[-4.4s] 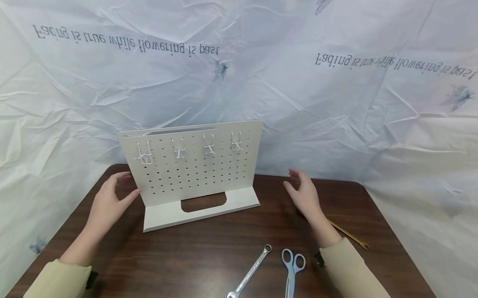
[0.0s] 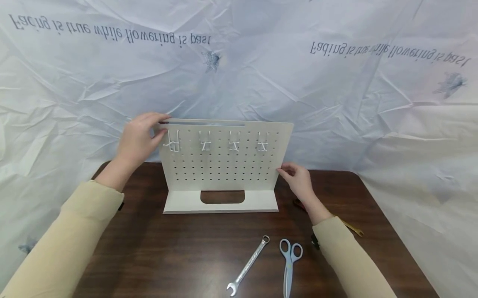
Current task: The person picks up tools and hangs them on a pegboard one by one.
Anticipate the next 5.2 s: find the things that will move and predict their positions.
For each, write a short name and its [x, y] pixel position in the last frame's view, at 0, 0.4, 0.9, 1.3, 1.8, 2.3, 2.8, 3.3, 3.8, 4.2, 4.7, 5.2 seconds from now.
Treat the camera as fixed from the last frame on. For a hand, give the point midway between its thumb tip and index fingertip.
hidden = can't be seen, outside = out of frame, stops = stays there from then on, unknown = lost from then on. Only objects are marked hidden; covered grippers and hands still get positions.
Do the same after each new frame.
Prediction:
gold wrench: [349, 226] [349, 226] [349, 226] [349, 226] [337, 218] [337, 218] [324, 203] [299, 187] [277, 175] [272, 172] [267, 169] [265, 164]
right hand: [281, 169] [304, 180] [328, 203] [334, 216] [335, 217] [333, 219] [319, 202] [294, 185] [275, 173] [272, 169] [267, 165] [265, 161]

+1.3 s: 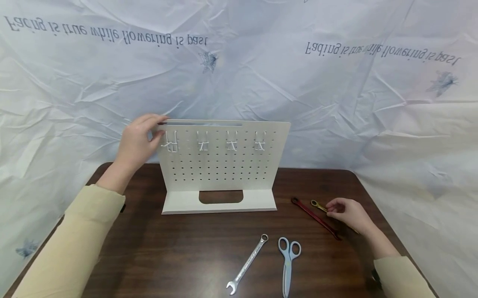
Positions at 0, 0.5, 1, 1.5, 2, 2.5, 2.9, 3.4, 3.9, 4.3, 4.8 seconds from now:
gold wrench: [334, 215] [334, 215] [333, 215] [321, 200] [296, 185] [274, 174] [269, 171] [265, 168] [262, 163] [258, 164] [257, 161]
right hand: [331, 213] [332, 215] [330, 216] [316, 200] [292, 183] [273, 172] [269, 168] [265, 164] [262, 160] [263, 162] [268, 178]

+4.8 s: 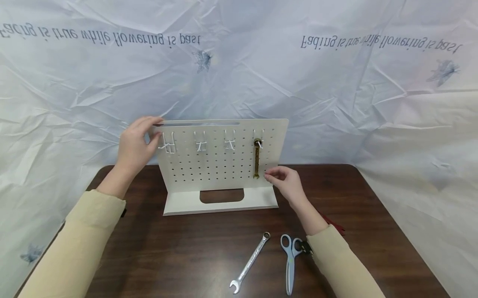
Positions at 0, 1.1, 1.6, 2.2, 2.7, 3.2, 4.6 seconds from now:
red wrench: [335, 225] [335, 225] [316, 212] [316, 214] [314, 214] [299, 204] [238, 174]
right hand: [268, 176] [306, 205] [308, 206] [308, 208] [306, 207] [292, 195] [236, 166]

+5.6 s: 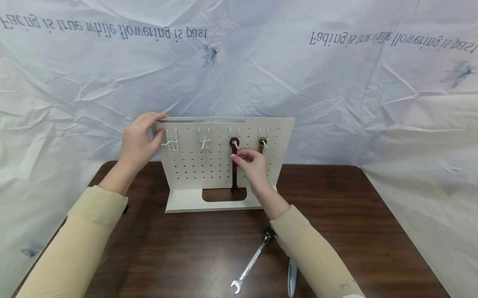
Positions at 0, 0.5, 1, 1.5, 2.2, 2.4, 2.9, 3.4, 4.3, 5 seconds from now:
red wrench: [235, 166] [234, 167] [234, 151] stops
light blue scissors: [293, 265] [293, 265] [293, 265] [293, 265] [293, 265] [293, 265] [293, 265] [289, 227] [292, 233] [282, 214]
left hand: [163, 122] [163, 128] [166, 121] [168, 119] [168, 119] [168, 119] [168, 113] stops
right hand: [234, 156] [237, 160] [245, 160] [262, 180] [295, 213] [302, 217] [302, 216] [299, 217] [301, 220] [289, 198]

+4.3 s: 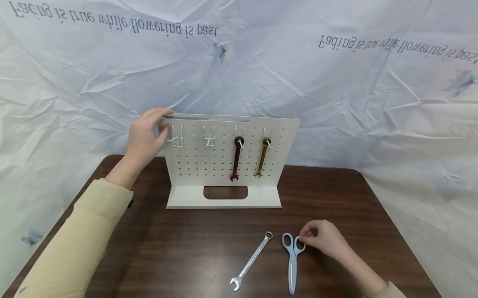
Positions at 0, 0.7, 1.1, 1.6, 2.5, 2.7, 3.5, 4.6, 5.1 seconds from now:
light blue scissors: [293, 257] [283, 237] [269, 213] [249, 188] [220, 156] [218, 153] [213, 150] stops
right hand: [303, 242] [292, 217] [279, 196] [258, 173] [224, 140] [220, 137] [218, 140] [232, 146] [243, 190]

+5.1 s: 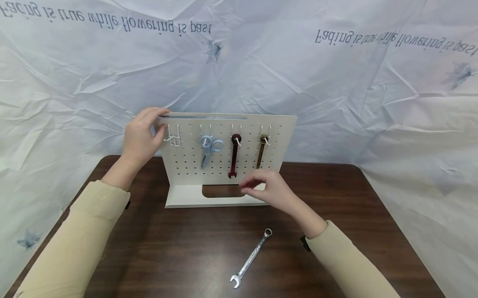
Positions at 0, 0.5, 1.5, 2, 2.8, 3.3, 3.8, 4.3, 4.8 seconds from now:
silver wrench: [252, 257] [252, 257] [252, 257] [248, 253] [248, 253] [249, 251] [245, 237] [232, 214] [215, 191]
right hand: [242, 190] [253, 221] [262, 244] [264, 247] [266, 250] [264, 246] [249, 227] [234, 203] [214, 183]

